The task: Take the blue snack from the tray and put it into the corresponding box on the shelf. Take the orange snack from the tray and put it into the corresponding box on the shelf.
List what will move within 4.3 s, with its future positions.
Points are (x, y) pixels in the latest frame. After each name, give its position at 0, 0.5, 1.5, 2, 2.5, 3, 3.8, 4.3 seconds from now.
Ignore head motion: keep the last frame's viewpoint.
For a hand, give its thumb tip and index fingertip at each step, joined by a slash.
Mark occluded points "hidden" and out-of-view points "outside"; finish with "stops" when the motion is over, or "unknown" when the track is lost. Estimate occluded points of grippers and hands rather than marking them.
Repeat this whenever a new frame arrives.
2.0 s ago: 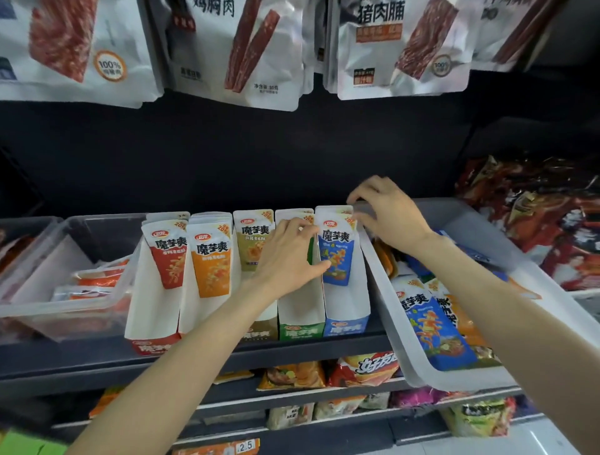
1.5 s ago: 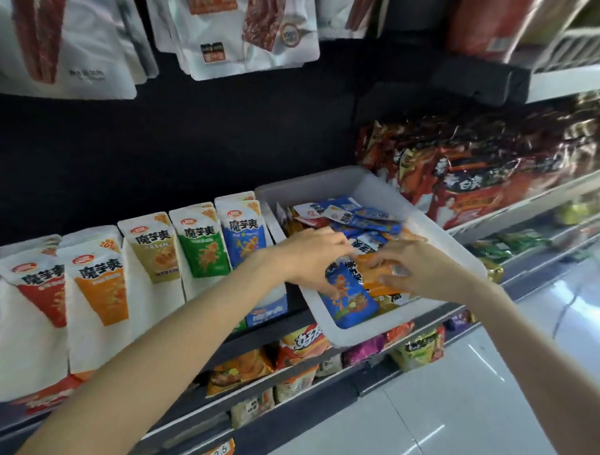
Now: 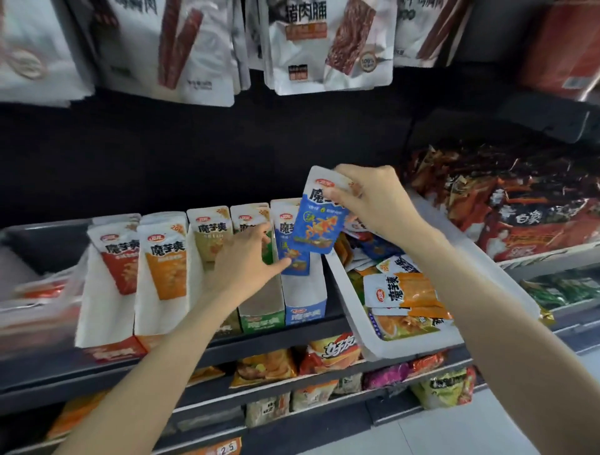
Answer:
blue snack packet: (322, 211) (292, 244) stops
orange snack packet: (403, 289) (403, 289) (422, 294) (421, 232) (353, 248) (159, 213) (160, 267) (160, 267)
orange snack packet: (408, 311) (408, 311) (408, 311) (408, 311) (408, 311) (408, 311) (408, 311) (414, 299)
left hand: (293, 254)/(271, 219) (288, 254)/(271, 217) (404, 300)/(411, 272) (399, 235)/(397, 219) (338, 257)/(346, 241) (137, 283)/(130, 258) (155, 267)/(142, 244) (377, 270)/(384, 263)
right hand: (326, 186)/(330, 186) (297, 215)/(292, 213) (438, 287)/(427, 277) (429, 244)/(423, 237) (363, 234)/(361, 222) (190, 193)/(192, 188) (186, 234)/(188, 218) (427, 304)/(418, 288)

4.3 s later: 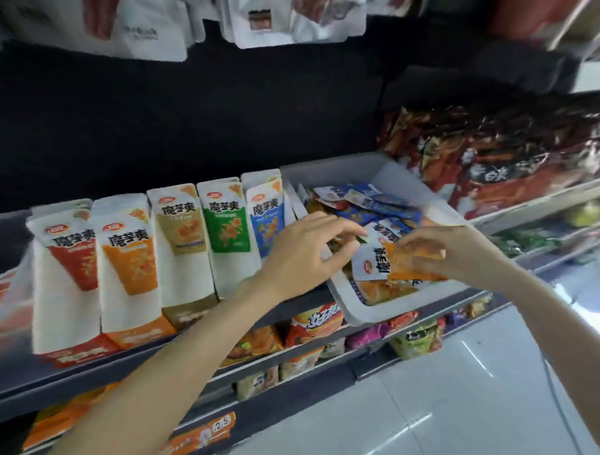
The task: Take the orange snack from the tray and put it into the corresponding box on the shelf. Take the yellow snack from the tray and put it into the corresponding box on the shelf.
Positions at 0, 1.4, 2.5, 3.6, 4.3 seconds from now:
orange snack packet: (394, 263) (232, 229) (95, 232) (126, 255) (126, 255)
yellow snack packet: (386, 289) (386, 289) (386, 289) (392, 272) (389, 225)
left hand: (356, 238)/(363, 230) (205, 256)/(208, 215) (114, 276)/(84, 237) (386, 264)/(374, 237) (372, 223)/(376, 220)
right hand: (406, 266)/(396, 252) (254, 197)/(260, 175) (112, 195)/(93, 193) (399, 282)/(392, 249) (417, 196)/(425, 192)

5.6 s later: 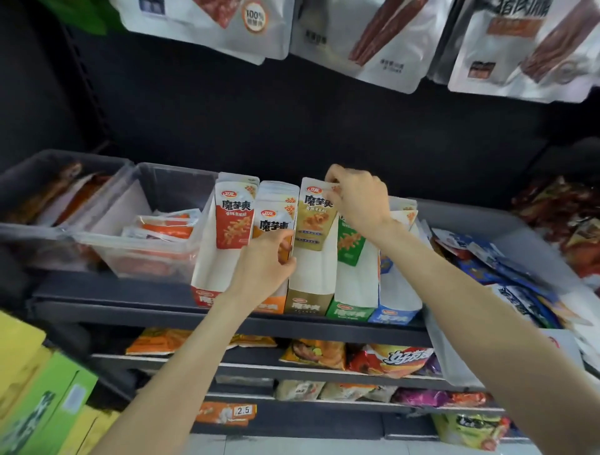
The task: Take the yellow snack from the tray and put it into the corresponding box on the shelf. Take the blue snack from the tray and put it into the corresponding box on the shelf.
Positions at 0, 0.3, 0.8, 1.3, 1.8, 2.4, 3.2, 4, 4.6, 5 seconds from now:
yellow snack packet: (512, 350) (512, 350) (512, 350) (544, 323) (438, 235) (325, 206) (317, 219) stops
blue snack packet: hidden hidden hidden hidden hidden hidden (518, 303) (527, 306) (529, 305) (575, 266)
left hand: (296, 254)/(296, 227) (295, 253)/(294, 227) (478, 299)/(484, 282) (536, 326)/(530, 322) (426, 245)/(438, 233) (302, 248)/(295, 219) (308, 237)/(305, 220) (501, 313)/(518, 302) (492, 294)/(501, 293) (540, 221)/(538, 222)
right hand: (330, 185)/(331, 179) (329, 196)/(328, 181) (520, 318)/(514, 304) (595, 306)/outside (469, 213)/(472, 211) (343, 175)/(336, 169) (340, 192)/(341, 180) (548, 324)/(546, 300) (539, 325)/(533, 299) outside

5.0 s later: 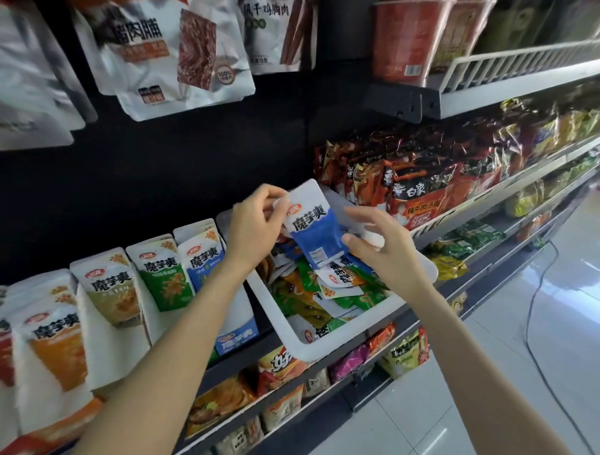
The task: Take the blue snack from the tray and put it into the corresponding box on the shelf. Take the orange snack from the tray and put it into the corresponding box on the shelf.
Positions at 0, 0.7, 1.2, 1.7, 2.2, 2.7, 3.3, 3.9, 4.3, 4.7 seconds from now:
blue snack packet: (312, 225) (255, 209) (208, 240) (203, 266) (201, 259) (200, 251) (200, 251) (200, 251) (200, 251) hidden
blue snack packet: hidden hidden hidden hidden hidden (332, 239) (303, 217) (206, 236) (197, 249) (210, 267)
left hand: (286, 197)/(287, 198) (212, 212)/(213, 199) (204, 256)/(202, 241) (195, 260)/(185, 244) (233, 244)/(245, 233) (314, 238)/(319, 220) (276, 199)/(276, 185) (205, 245)/(194, 229) (197, 260)/(185, 237) (193, 262)/(184, 245)
right hand: (345, 234)/(343, 211) (266, 224)/(267, 215) (225, 200)/(221, 197) (209, 228)/(210, 226) (292, 239)/(287, 231) (346, 267)/(355, 248) (329, 221)/(328, 213) (232, 243)/(232, 207) (204, 233)/(216, 232) (216, 239)/(222, 233)

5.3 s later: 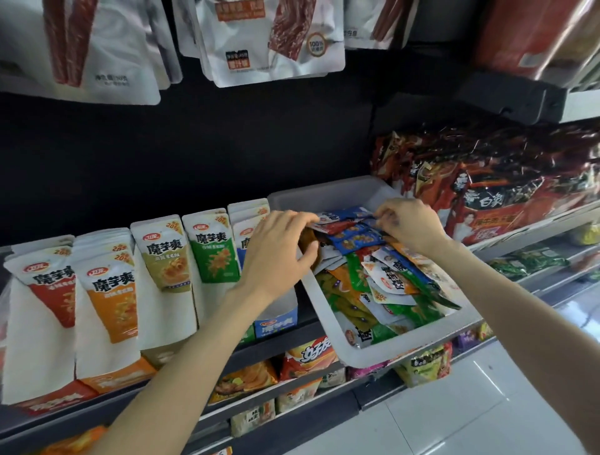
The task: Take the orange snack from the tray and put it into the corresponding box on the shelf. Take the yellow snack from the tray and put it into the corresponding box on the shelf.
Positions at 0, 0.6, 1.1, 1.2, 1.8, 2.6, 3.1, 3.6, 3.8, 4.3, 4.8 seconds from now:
blue snack packet: (352, 215) (356, 215) (325, 219) (304, 222) (250, 241) (257, 267) stops
orange snack packet: (408, 254) (408, 254) (408, 254) (408, 254) (408, 254) (394, 253) (386, 253) (341, 223) (301, 230) (127, 249) (92, 298)
left hand: (314, 239)/(313, 220) (308, 245)/(301, 221) (309, 223)/(307, 204) (290, 228)/(282, 209) (242, 245)/(233, 235) (290, 261)/(287, 248) (327, 284)/(317, 256) (328, 223)/(324, 208) (290, 231)/(287, 215) (116, 251)/(106, 233) (80, 283)/(63, 271)
right hand: (384, 219)/(378, 213) (368, 207)/(350, 199) (342, 224)/(347, 204) (320, 212)/(329, 178) (266, 213)/(254, 190) (343, 237)/(337, 234) (385, 259)/(385, 248) (356, 251)/(362, 242) (327, 242)/(336, 217) (151, 228)/(158, 206) (91, 260)/(92, 246)

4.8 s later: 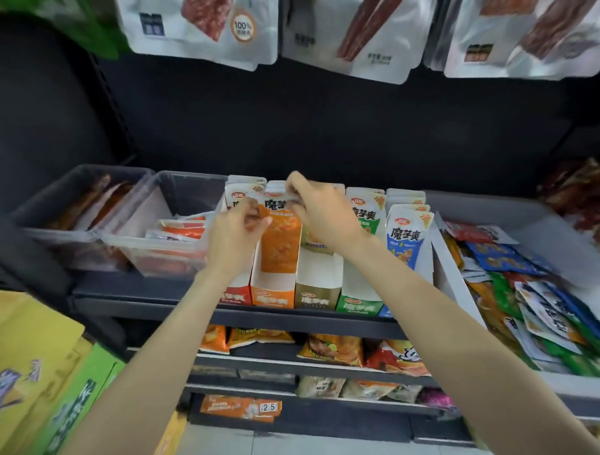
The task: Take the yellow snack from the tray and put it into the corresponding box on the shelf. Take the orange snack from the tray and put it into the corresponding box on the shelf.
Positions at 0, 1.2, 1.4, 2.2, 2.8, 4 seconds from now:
yellow snack packet: hidden hidden hidden (596, 315) (560, 215) (324, 206)
left hand: (270, 216)/(260, 203) (518, 257)/(522, 243) (540, 284)/(532, 257) (582, 310)/(588, 309) (513, 214)/(515, 219) (309, 201)/(304, 192)
right hand: (289, 200)/(292, 190) (540, 308)/(542, 280) (537, 307)/(539, 281) (596, 318)/outside outside/(597, 222) (335, 183)/(333, 185)

